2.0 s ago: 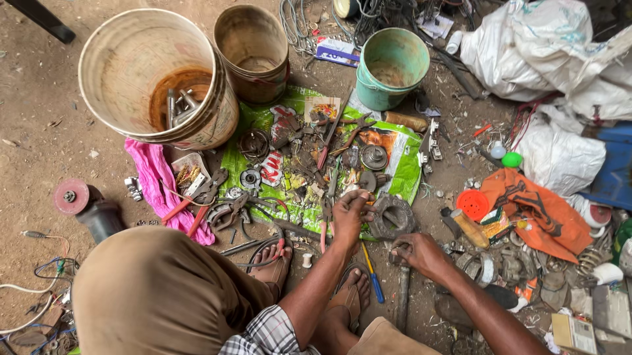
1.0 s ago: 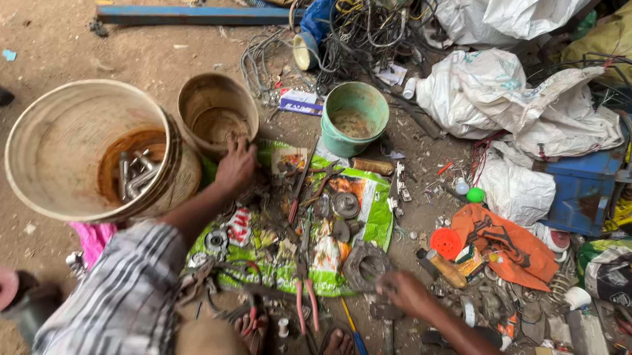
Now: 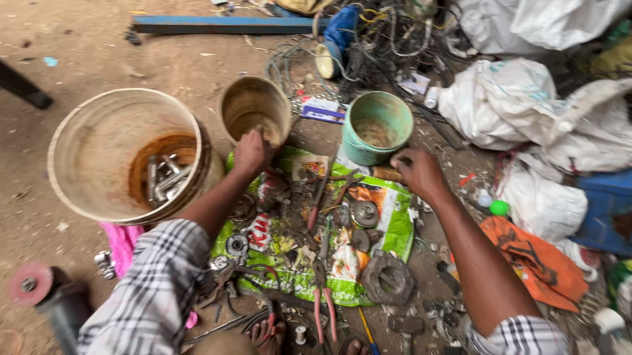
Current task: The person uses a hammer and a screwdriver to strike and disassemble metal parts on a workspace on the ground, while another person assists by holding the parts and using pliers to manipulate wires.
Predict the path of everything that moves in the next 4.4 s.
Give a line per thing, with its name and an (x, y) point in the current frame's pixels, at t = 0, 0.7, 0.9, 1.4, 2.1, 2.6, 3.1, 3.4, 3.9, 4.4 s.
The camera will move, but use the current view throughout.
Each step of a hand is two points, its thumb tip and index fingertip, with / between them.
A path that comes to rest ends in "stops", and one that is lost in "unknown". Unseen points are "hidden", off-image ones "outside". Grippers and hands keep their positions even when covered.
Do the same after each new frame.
small sledge hammer: (407, 334) (407, 334) (407, 334) (407, 334) (407, 334) (407, 334) (407, 334) (407, 341) (454, 307) (402, 291)
medium brown bucket: (255, 116) (262, 142) stops
small dark metal part: hidden hidden hidden (380, 282) (392, 291) (385, 285) (392, 281) stops
left hand: (263, 145)/(260, 134) (285, 211)/(291, 191) (310, 213)/(315, 203) (320, 261)/(322, 255) (299, 275)/(300, 270) (292, 275)/(291, 271) (292, 271)/(291, 267) (292, 271)/(294, 266) (291, 265)/(296, 262) (284, 251)/(284, 247)
right hand: (395, 162)/(394, 160) (459, 259)/(462, 254) (449, 300)/(451, 291) (376, 282)/(378, 271) (388, 301)/(389, 293) (378, 286)/(381, 279) (418, 329)/(426, 320) outside (445, 346)/(441, 341) (414, 324)/(417, 330)

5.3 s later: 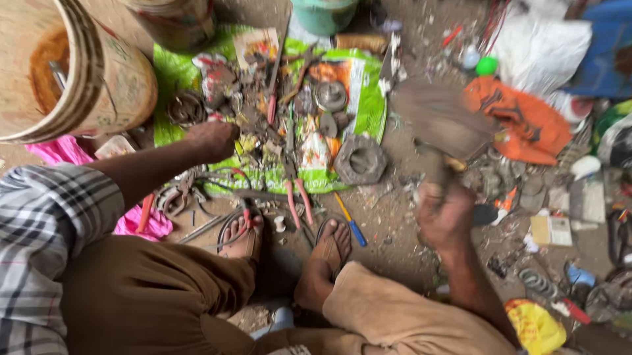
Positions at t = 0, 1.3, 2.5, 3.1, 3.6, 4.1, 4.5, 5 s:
small sledge hammer: (439, 143) (409, 128) (377, 210) (378, 235) (377, 234) (371, 232) stops
small dark metal part: (360, 160) (360, 160) (360, 160) (360, 160) (358, 158) (340, 158) stops
left hand: (228, 140)/(233, 142) (227, 139)/(227, 141) (274, 153)/(275, 152) (328, 154)/(331, 150) (340, 159)/(338, 155) (335, 161)/(334, 155) stops
right hand: (420, 190)/(415, 196) (416, 190)/(412, 186) (385, 236)/(391, 236) (379, 252)/(383, 254) stops

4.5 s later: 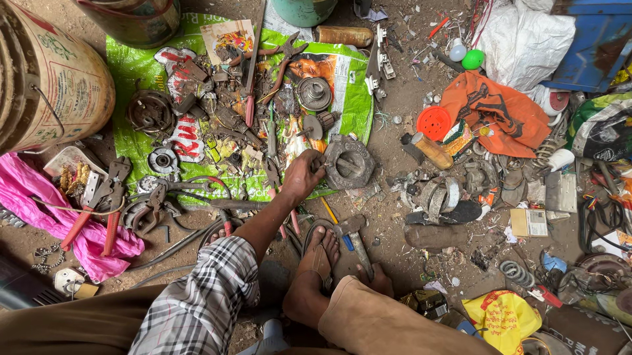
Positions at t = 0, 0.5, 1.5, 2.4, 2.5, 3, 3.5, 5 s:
small sledge hammer: (357, 242) (359, 240) (363, 239) (361, 186) (342, 188) (423, 167) (368, 188) (374, 260)
small dark metal part: (325, 163) (326, 161) (351, 169) stops
left hand: (321, 170)/(319, 161) (322, 169)/(320, 164) (323, 168)/(321, 162) (219, 49)/(216, 21) (194, 71)/(191, 36) (198, 107)/(194, 87) (198, 146)/(206, 121) (320, 161)/(326, 152)
right hand: (370, 256)/(373, 258) (370, 256)/(372, 260) (372, 255)/(373, 259) (368, 216)/(364, 210) (352, 210)/(361, 218) (387, 188)/(387, 193) (376, 221)/(378, 220) (354, 199)/(362, 183)

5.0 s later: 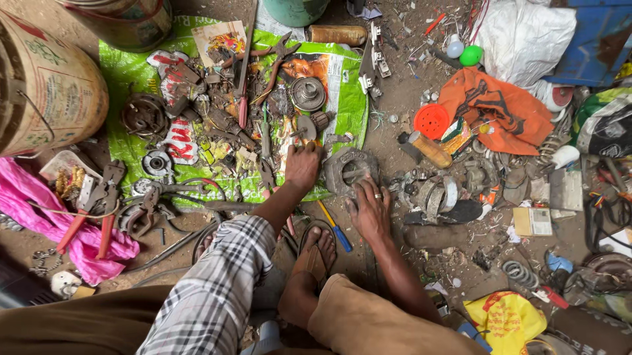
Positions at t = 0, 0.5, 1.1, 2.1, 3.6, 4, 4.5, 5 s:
small sledge hammer: (370, 261) (370, 261) hidden hidden hidden (371, 226) (371, 232) (361, 200)
pink-handled pliers: (273, 195) (273, 195) (271, 200) (279, 206) (323, 203) (314, 198) (320, 196) (321, 191)
small dark metal part: (355, 175) (354, 176) (354, 186) (347, 205) (353, 182) stops
left hand: (313, 163)/(319, 153) (317, 170)/(316, 159) (293, 181)/(294, 164) (280, 204)/(274, 202) (328, 226)/(332, 187) (317, 213)/(310, 199) stops
right hand: (348, 200)/(356, 184) (346, 204)/(355, 186) (348, 189)/(351, 180) (344, 202)/(344, 195) (353, 186)/(353, 181) (371, 230)/(381, 223) (371, 258)/(373, 258) (362, 225)/(363, 218)

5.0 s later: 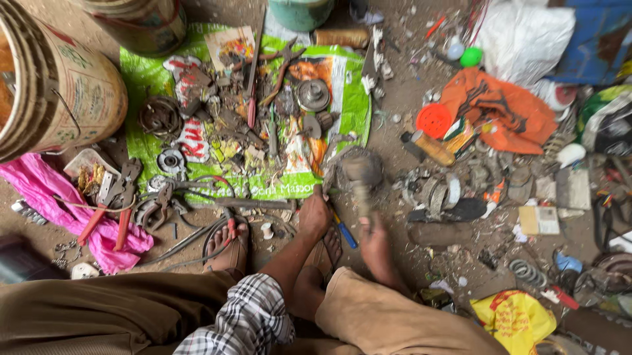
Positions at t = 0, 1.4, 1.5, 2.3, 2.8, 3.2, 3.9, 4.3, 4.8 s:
small sledge hammer: (362, 187) (362, 195) (361, 194) (399, 281) (399, 281) (399, 281) (377, 224) (372, 193) (362, 182)
pink-handled pliers: (326, 189) (324, 186) (323, 186) (349, 208) (348, 207) (345, 207) (323, 190) stops
left hand: (323, 205)/(317, 191) (326, 199)/(315, 197) (323, 199)/(314, 195) (350, 220)/(345, 204) (343, 226)/(341, 203) (342, 225)/(339, 201) (325, 209)/(318, 192) stops
right hand: (365, 217)/(366, 211) (369, 225)/(367, 231) (369, 225)/(368, 229) (373, 208)/(383, 188) (369, 196)/(372, 188) (366, 194)/(369, 186) (370, 244)/(377, 244) (376, 226)/(375, 217) (365, 214)/(369, 201)

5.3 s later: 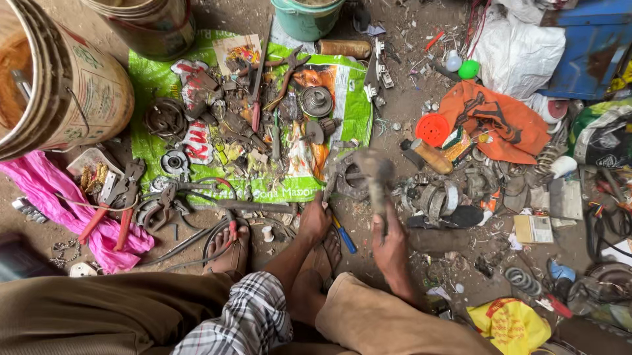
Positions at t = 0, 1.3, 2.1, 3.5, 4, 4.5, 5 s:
small sledge hammer: (375, 184) (366, 192) (382, 234) outside stops
pink-handled pliers: (327, 195) (322, 198) (340, 195) (372, 247) (375, 236) (376, 233) (371, 209)
small dark metal part: hidden hidden (350, 174) (397, 247) (406, 235) (406, 228) (424, 212)
left hand: (328, 211)/(320, 194) (323, 206)/(317, 192) (346, 209)/(343, 193) (385, 246)/(394, 227) (387, 235)/(393, 212) (388, 233)/(394, 213) (382, 212)/(384, 182)
right hand: (373, 222)/(376, 207) (371, 225)/(375, 214) (382, 237)/(394, 228) (383, 280)/(391, 251) (389, 268)/(398, 230) (399, 253)/(411, 230) (421, 223)/(423, 201)

